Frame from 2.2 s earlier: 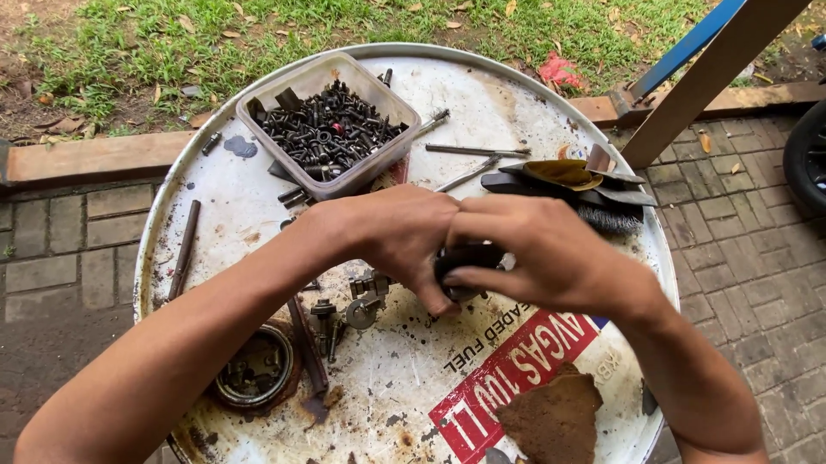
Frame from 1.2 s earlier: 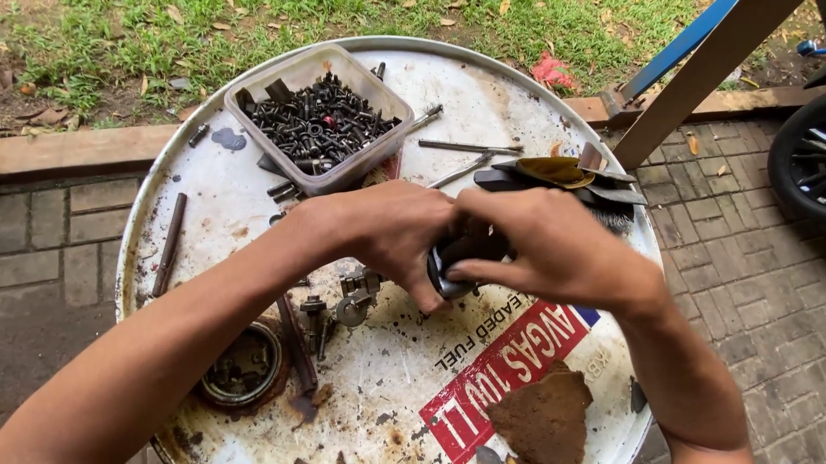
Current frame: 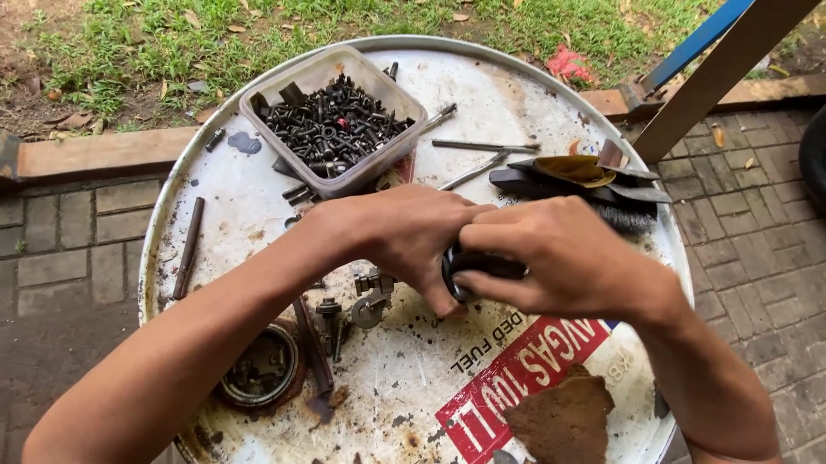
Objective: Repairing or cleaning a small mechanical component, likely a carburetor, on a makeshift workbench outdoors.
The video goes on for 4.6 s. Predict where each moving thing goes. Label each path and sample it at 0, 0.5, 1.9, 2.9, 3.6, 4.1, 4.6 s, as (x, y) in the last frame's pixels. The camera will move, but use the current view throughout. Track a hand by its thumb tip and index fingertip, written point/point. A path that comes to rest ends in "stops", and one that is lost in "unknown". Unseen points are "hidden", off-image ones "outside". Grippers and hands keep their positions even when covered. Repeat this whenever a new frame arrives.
folded dark sandpaper piece: (487, 264) (510, 260) (492, 264) (500, 255) (508, 266) (485, 268) (506, 277)
left hand: (445, 319)/(472, 255) (449, 320)/(474, 241) (448, 319)/(478, 246) (445, 324)/(472, 258) (447, 320)/(479, 245) (442, 321)/(450, 267) (445, 324)/(472, 244)
right hand: (463, 282)/(487, 273) (482, 279)/(511, 268) (466, 285)/(487, 283) (477, 283)/(451, 248) (479, 281)/(466, 268) (456, 284)/(477, 271) (483, 286)/(485, 283)

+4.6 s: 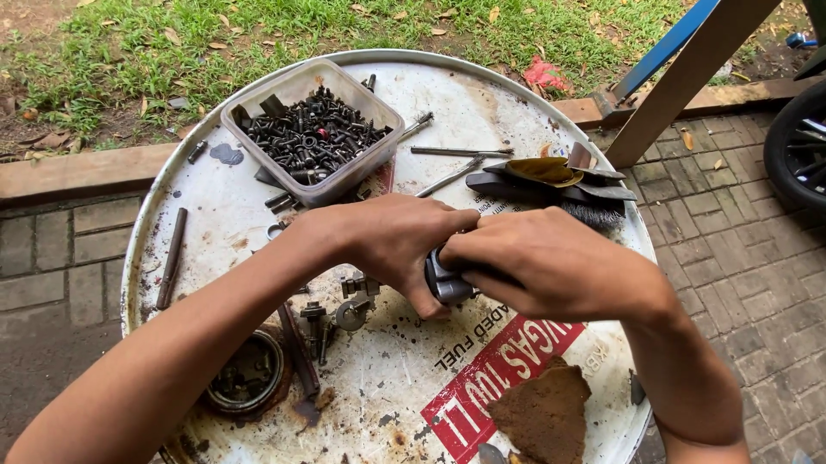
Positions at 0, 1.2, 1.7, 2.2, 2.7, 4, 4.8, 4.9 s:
folded dark sandpaper piece: (484, 271) (489, 255) (472, 259) (466, 263) (472, 264) (447, 283) stops
left hand: (429, 320)/(453, 242) (435, 318)/(458, 251) (430, 321)/(454, 267) (428, 322)/(460, 260) (430, 324)/(463, 252) (432, 329)/(460, 249) (433, 319)/(465, 266) (436, 324)/(456, 270)
right hand: (462, 280)/(465, 277) (465, 281)/(448, 275) (450, 287)/(455, 274) (441, 286)/(459, 265) (447, 283)/(460, 277) (446, 304)/(456, 272) (428, 305)/(455, 271) (433, 307)/(453, 272)

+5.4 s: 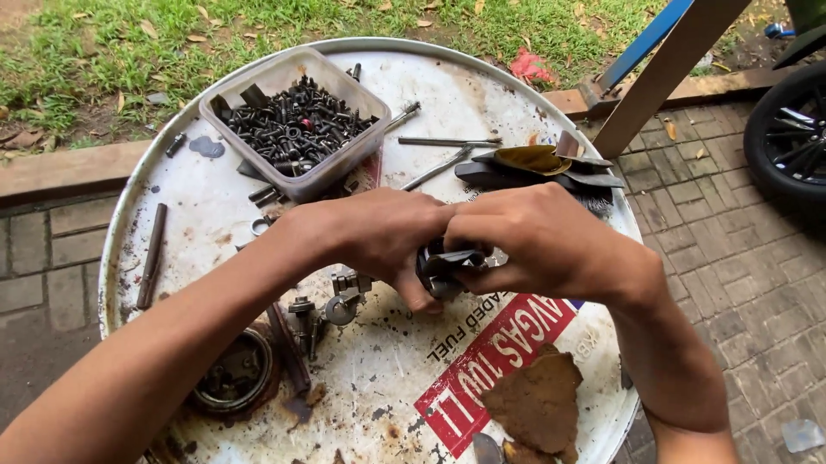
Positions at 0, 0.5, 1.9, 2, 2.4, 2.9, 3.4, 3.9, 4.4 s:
folded dark sandpaper piece: (454, 260) (442, 283) (443, 258) (428, 263) (415, 269) (463, 269) (458, 228) (455, 255) (450, 282)
left hand: (420, 317)/(454, 244) (421, 315)/(453, 258) (418, 318)/(450, 250) (420, 320)/(433, 281) (426, 317)/(448, 257) (421, 319)/(455, 264) (420, 316)/(433, 247) (418, 318)/(443, 260) (428, 312)/(433, 270)
right hand: (451, 282)/(460, 253) (441, 299)/(437, 266) (452, 276)/(415, 246) (440, 278)/(412, 242) (432, 278)/(404, 247) (448, 274)/(446, 260) (459, 245)/(453, 250) (453, 275)/(450, 254) (425, 295)/(453, 272)

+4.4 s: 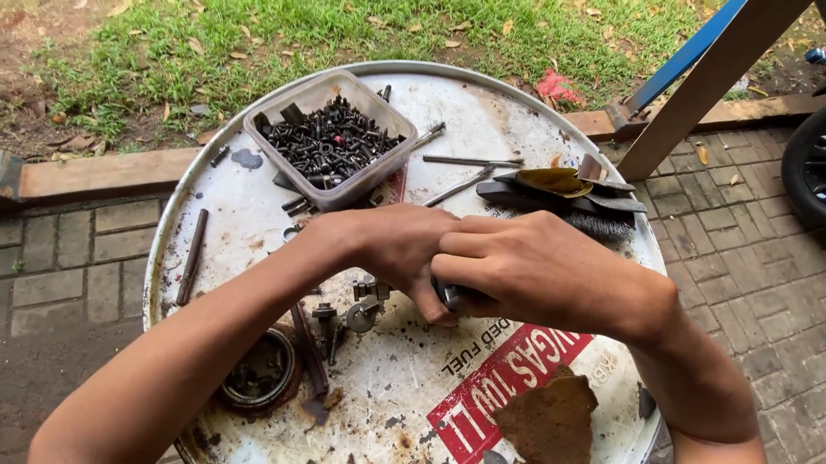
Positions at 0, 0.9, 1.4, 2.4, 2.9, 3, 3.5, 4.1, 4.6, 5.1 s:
folded dark sandpaper piece: (467, 295) (478, 275) (464, 269) (484, 270) (474, 278) (477, 275) (476, 263) (483, 275) (474, 278) (466, 280)
left hand: (445, 323)/(451, 283) (437, 321)/(454, 271) (435, 325)/(460, 273) (446, 329)/(466, 259) (444, 318)/(466, 263) (437, 319)/(456, 275) (433, 330)/(490, 267) (438, 322)/(461, 267) (444, 314)/(453, 270) (441, 322)/(448, 268)
right hand: (443, 307)/(470, 286) (470, 299)/(472, 268) (452, 288)/(457, 259) (483, 286)/(471, 272) (461, 295)/(480, 273) (457, 293)/(473, 265) (456, 289)/(420, 251) (474, 288)/(471, 277) (455, 275)/(476, 287) (447, 289)/(466, 281)

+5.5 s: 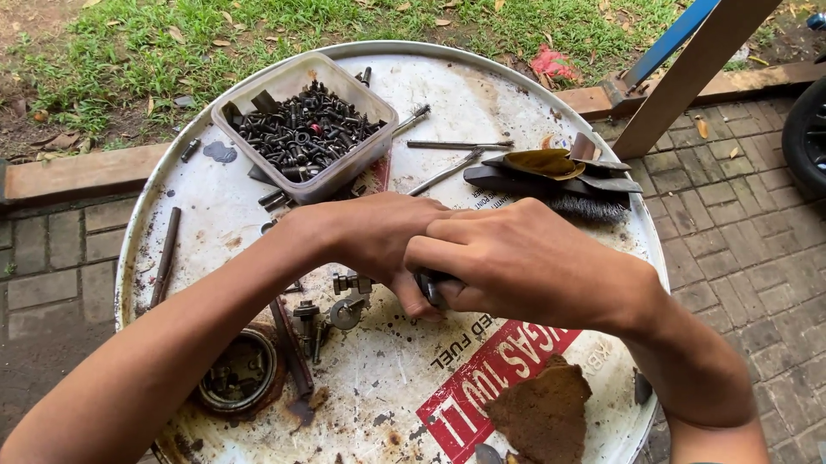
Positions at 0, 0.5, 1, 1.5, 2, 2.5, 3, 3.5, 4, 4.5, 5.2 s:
metal carburetor body: (430, 289) (435, 289) (430, 289) (435, 291) (437, 286) (438, 292) (449, 288) (437, 282) (432, 286) (444, 295) (441, 286)
folded dark sandpaper piece: (441, 277) (446, 276) (438, 275) (442, 272) (458, 270) (445, 271) (466, 264) (461, 275) (444, 274) (438, 265) (461, 261)
left hand: (419, 329)/(446, 265) (424, 328)/(457, 261) (431, 326)/(439, 283) (431, 325)/(437, 286) (429, 324)/(446, 276) (429, 330)/(445, 280) (429, 317)/(434, 257) (429, 326)/(445, 258) (426, 328)/(446, 268) (424, 325)/(460, 265) (428, 321)/(450, 264)
right hand: (451, 285)/(435, 269) (469, 293)/(419, 264) (448, 289)/(405, 265) (441, 290)/(401, 266) (454, 284)/(409, 260) (436, 289)/(403, 263) (457, 277)/(424, 270) (457, 283)/(452, 272) (431, 290)/(442, 272) (426, 291)/(420, 253) (444, 288)/(420, 260)

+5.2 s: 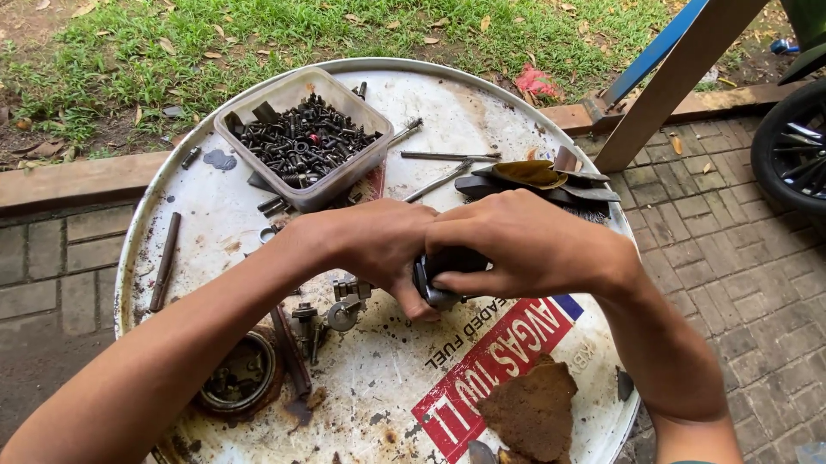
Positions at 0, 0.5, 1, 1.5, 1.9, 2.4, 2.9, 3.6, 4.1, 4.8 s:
folded dark sandpaper piece: (456, 262) (455, 262) (474, 264) (448, 273) (459, 269) (468, 259) (475, 241) (454, 263) (458, 263) (450, 271)
left hand: (424, 321)/(445, 267) (419, 321)/(442, 270) (420, 328)/(446, 253) (421, 328)/(447, 264) (421, 330)/(456, 255) (418, 327)/(455, 262) (420, 332)/(419, 277) (422, 329)/(447, 277) (418, 331)/(444, 274) (421, 327)/(451, 268)
right hand: (440, 287)/(418, 261) (435, 283)/(445, 271) (450, 281)/(452, 283) (428, 283)/(451, 277) (435, 287)/(453, 275) (447, 279)/(456, 274) (446, 264)/(443, 260) (437, 289)/(435, 269) (442, 288)/(447, 259) (440, 290)/(451, 267)

